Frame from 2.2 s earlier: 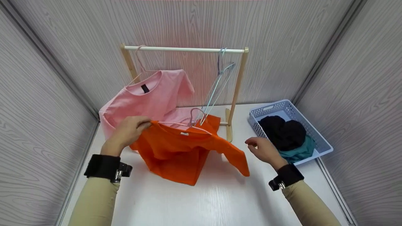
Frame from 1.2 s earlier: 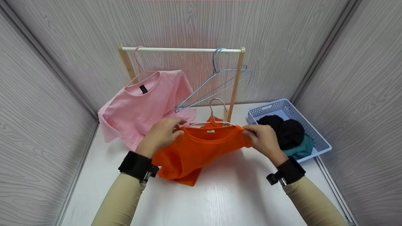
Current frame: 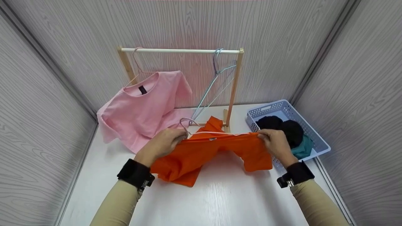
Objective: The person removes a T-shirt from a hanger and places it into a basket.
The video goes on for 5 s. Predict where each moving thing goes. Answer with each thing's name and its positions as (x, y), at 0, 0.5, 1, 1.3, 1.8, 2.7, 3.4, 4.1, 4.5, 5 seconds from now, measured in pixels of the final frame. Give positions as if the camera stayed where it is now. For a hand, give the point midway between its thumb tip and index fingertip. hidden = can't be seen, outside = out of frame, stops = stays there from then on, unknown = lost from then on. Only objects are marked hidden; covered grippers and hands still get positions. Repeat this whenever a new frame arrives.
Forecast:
orange T-shirt: (204, 153) (202, 153) (200, 155) (201, 156) (200, 154) (201, 160) stops
pink wire hanger: (191, 134) (187, 131) (199, 125) (209, 120) (203, 107) (147, 119) (164, 95) (196, 72) (194, 66) (202, 75)
left hand: (185, 135) (183, 134) (194, 125) (205, 121) (199, 110) (142, 118) (160, 94) (192, 70) (192, 65) (194, 76)
right hand: (255, 131) (252, 132) (228, 143) (216, 147) (214, 159) (228, 162) (237, 161) (239, 162) (241, 164) (237, 166)

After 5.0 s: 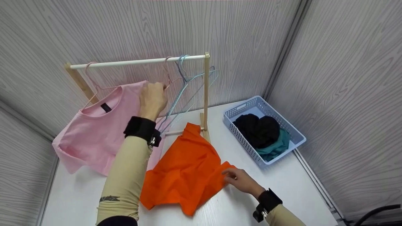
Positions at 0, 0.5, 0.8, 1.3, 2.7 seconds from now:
orange T-shirt: (185, 173) (185, 173) (185, 173) (191, 175) (207, 188)
left hand: (161, 88) (114, 123) (126, 157) (133, 170) (141, 172)
right hand: (220, 173) (208, 170) (187, 174) (195, 182) (204, 179)

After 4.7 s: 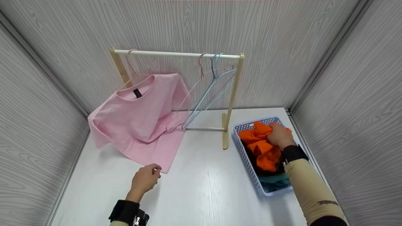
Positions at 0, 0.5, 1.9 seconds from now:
blue plastic basket with clothes: (270, 156) hidden (276, 165)
left hand: (158, 167) (155, 171) (148, 150)

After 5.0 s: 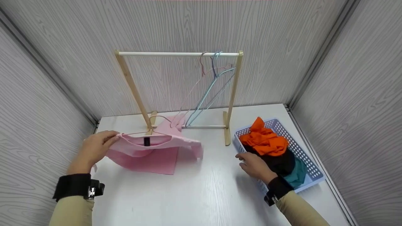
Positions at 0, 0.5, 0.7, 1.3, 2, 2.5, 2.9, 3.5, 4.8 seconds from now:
pink T-shirt: (151, 149) (190, 157) (197, 160) (201, 161) (201, 161) (204, 158) stops
pink wire hanger: (151, 131) (195, 133) (206, 132) (205, 133) (196, 138) (185, 140) (184, 138) (188, 134) (204, 120)
left hand: (118, 133) (161, 137) (173, 139) (183, 137) (192, 137) (180, 140) (179, 139) (183, 137) (202, 123)
right hand: (234, 158) (235, 141) (234, 141) (234, 141) (232, 141) (247, 137) (248, 139) (235, 142) (199, 162)

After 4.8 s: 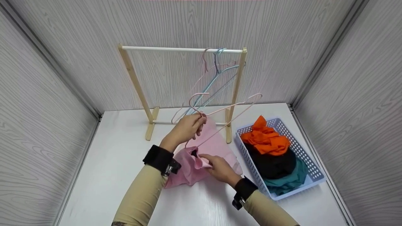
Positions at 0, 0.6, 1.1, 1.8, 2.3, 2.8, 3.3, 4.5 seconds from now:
pink wire hanger: (205, 117) (202, 115) (200, 112) (162, 128) (145, 124) (160, 73) (175, 73) (182, 72)
left hand: (203, 119) (200, 118) (198, 115) (160, 128) (143, 120) (157, 74) (173, 71) (138, 122)
right hand: (199, 159) (187, 168) (188, 171) (233, 160) (234, 159) (235, 160) (237, 164) (204, 154)

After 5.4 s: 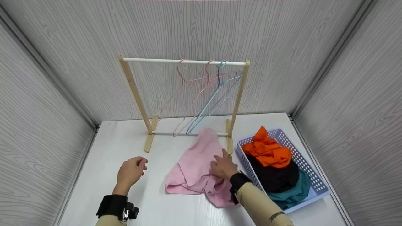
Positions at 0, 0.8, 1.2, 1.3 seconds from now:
pink T-shirt: (202, 172) (211, 177) (218, 184) (221, 183)
left hand: (144, 158) (153, 166) (157, 164) (157, 164)
right hand: (208, 157) (217, 177) (222, 169) (223, 164)

